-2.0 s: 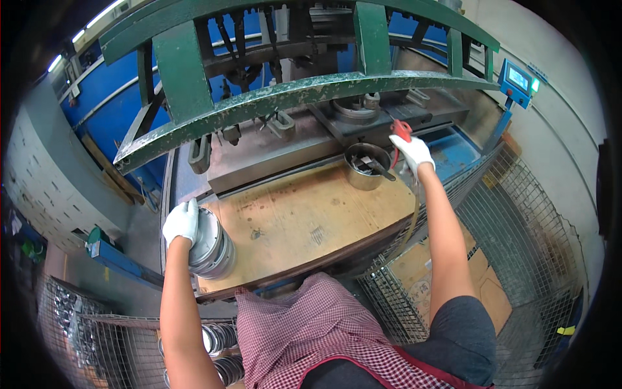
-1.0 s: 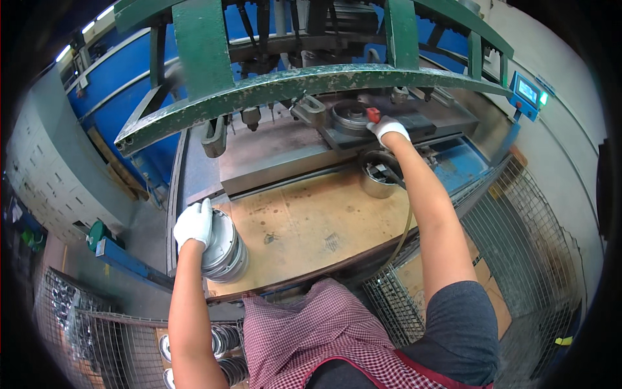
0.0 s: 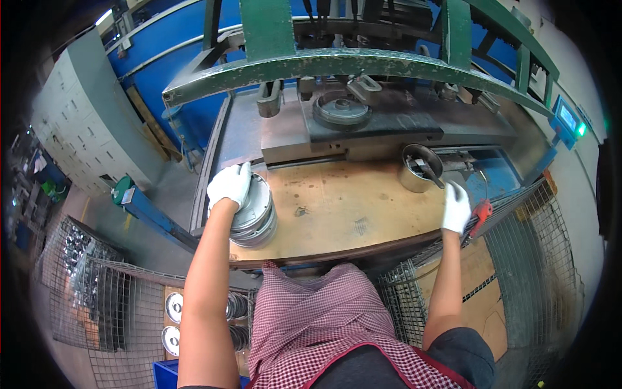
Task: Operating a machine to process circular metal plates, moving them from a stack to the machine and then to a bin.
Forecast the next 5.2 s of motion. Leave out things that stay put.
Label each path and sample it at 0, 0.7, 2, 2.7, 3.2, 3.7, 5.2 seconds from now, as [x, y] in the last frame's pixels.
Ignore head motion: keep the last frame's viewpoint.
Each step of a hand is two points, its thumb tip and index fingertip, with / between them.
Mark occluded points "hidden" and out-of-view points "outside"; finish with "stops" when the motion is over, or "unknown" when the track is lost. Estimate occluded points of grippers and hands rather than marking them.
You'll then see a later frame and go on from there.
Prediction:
round silver metal plate: [341, 108] [298, 118] [324, 219] [324, 219] [324, 219] [324, 219] [330, 217]
round silver metal plate: [248, 202] [248, 202] [292, 137] [304, 113] [286, 106] [286, 116] [302, 111]
left hand: [246, 164]/[240, 174] [251, 165]/[245, 174] [296, 162]/[288, 153] [304, 121]/[298, 119] [305, 122]/[304, 116] [290, 116]/[293, 110] [326, 245]/[311, 220]
right hand: [448, 187]/[454, 182] [306, 117]/[313, 112] [449, 193]/[452, 204] [451, 193]/[452, 205] [449, 185]/[451, 192] [447, 191]/[447, 194] [475, 208]/[481, 212]

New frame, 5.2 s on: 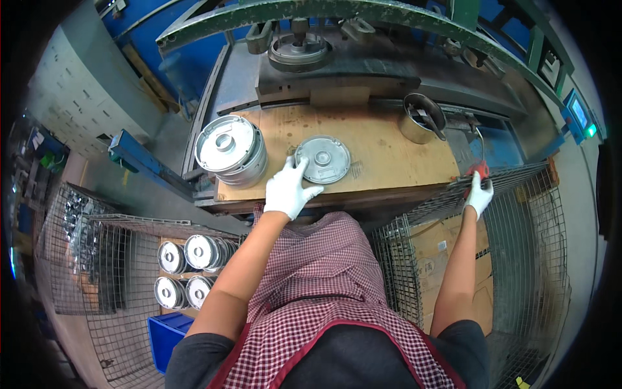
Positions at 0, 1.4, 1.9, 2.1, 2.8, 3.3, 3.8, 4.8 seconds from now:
red air blow gun: [479, 171] [382, 177] [383, 191] [432, 162] [479, 174] [485, 173] stops
round silver metal plate: [323, 159] [321, 159] [321, 159] [317, 165] [313, 208] [206, 292] [198, 366] hidden
left hand: [318, 188]/[303, 161] [320, 187]/[303, 172] [320, 187]/[302, 174] [314, 195]/[298, 177] [298, 267]/[280, 221] [212, 300]/[215, 307] [187, 315]/[189, 317] [238, 135]/[226, 126]
right hand: [475, 172]/[480, 178] [377, 193]/[394, 186] [380, 200]/[399, 194] [419, 170]/[429, 170] [472, 168]/[484, 168] [454, 147]/[462, 148] [460, 149]/[468, 150] [432, 130]/[445, 125]

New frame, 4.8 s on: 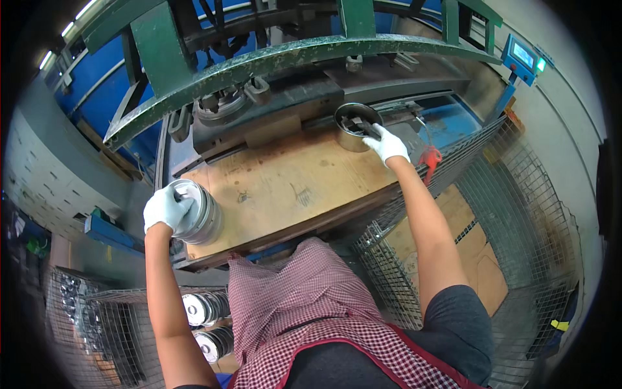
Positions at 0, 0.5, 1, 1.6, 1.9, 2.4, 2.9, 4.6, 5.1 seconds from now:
dark-handled brush: [370, 129] [360, 125] [353, 108] [316, 62] [364, 86] [363, 120] [370, 130] stops
left hand: [188, 202]/[177, 196] [181, 184]/[180, 178] [185, 176]/[181, 184] [186, 178]/[182, 190] [183, 179]/[179, 189] [186, 177]/[183, 184] [171, 205]/[165, 207] [208, 160]/[201, 155] [210, 157]/[203, 153]
right hand: [366, 138]/[378, 127] [364, 125]/[366, 118] [353, 112]/[356, 107] [317, 61]/[325, 62] [370, 84]/[376, 83] [369, 114]/[375, 113] [398, 147]/[404, 145] unknown

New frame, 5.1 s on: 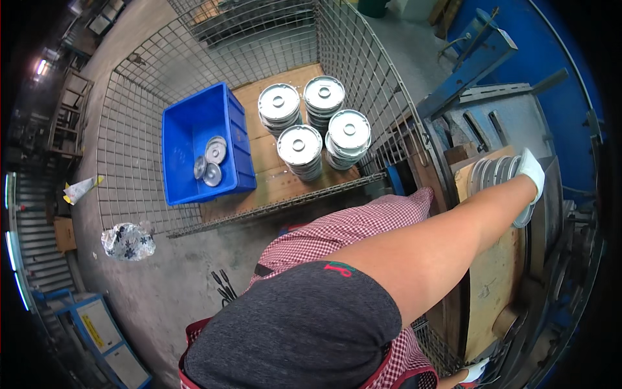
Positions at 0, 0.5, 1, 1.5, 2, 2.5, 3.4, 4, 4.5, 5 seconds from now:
dark-handled brush: [501, 327] [501, 327] [501, 327] [501, 327] [501, 327] [536, 339] [565, 278] [578, 224] [557, 284] [513, 328]
left hand: [532, 194]/[532, 179] [535, 179]/[529, 172] [531, 170]/[519, 154] [532, 166]/[515, 153] [532, 164]/[516, 151] [531, 163]/[513, 151] [532, 174]/[515, 163] [528, 170]/[515, 160] [531, 166]/[514, 152] [531, 165]/[514, 153]

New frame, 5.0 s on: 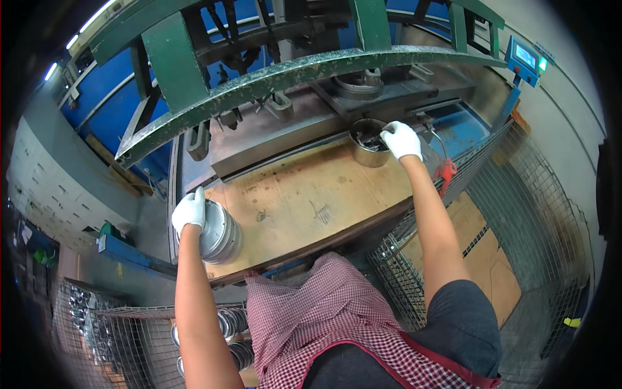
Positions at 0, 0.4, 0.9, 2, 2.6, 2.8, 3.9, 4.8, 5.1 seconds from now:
red air blow gun: [447, 171] [447, 171] [447, 171] [447, 171] [444, 167] [457, 148] [382, 92] [368, 86] [386, 110]
dark-handled brush: [379, 135] [386, 146] stops
left hand: [199, 186]/[198, 198] [201, 186]/[198, 196] [199, 185]/[197, 195] [188, 198]/[184, 192] [193, 182]/[189, 193] [192, 186]/[190, 198] [199, 187]/[199, 197] [206, 192]/[204, 198] [204, 193]/[203, 203]
right hand: [383, 135]/[386, 133] [407, 167]/[416, 162] [409, 165]/[412, 172] [400, 165]/[403, 162] [438, 176]/[444, 180] [445, 154]/[445, 161] [376, 104]/[389, 107] [363, 96]/[374, 98] [379, 123]/[386, 121]

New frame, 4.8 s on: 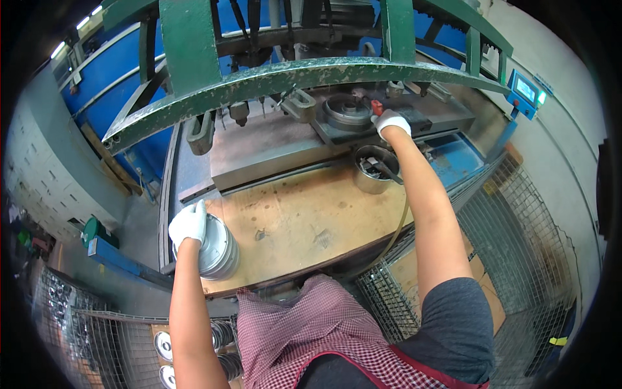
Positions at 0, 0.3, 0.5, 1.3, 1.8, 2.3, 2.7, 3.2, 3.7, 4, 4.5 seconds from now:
red air blow gun: [377, 108] [396, 134] [458, 170] [452, 196] stops
round silver metal plate: [348, 109] [348, 109] [348, 109] [265, 128] [264, 151] [289, 236] stops
round silver metal plate: [208, 243] [208, 243] [208, 243] [208, 243] [196, 248] [191, 253] [181, 263] [226, 180] [250, 131] stops
left hand: [201, 203]/[198, 209] [199, 204]/[197, 214] [204, 200]/[201, 208] [203, 199]/[202, 210] [208, 195]/[209, 205] [194, 192]/[196, 199] [217, 255]/[205, 246] [243, 199]/[234, 188] [249, 141]/[244, 138] [257, 142]/[248, 141] [252, 143]/[247, 139]
right hand: [371, 118]/[381, 121] [387, 146]/[393, 144] [446, 170]/[454, 176] [270, 135]/[277, 124] [274, 155]/[278, 147] [313, 250]/[314, 236] [414, 184]/[420, 183] [416, 183]/[421, 189] [414, 185]/[418, 195] [414, 186]/[418, 197] unknown

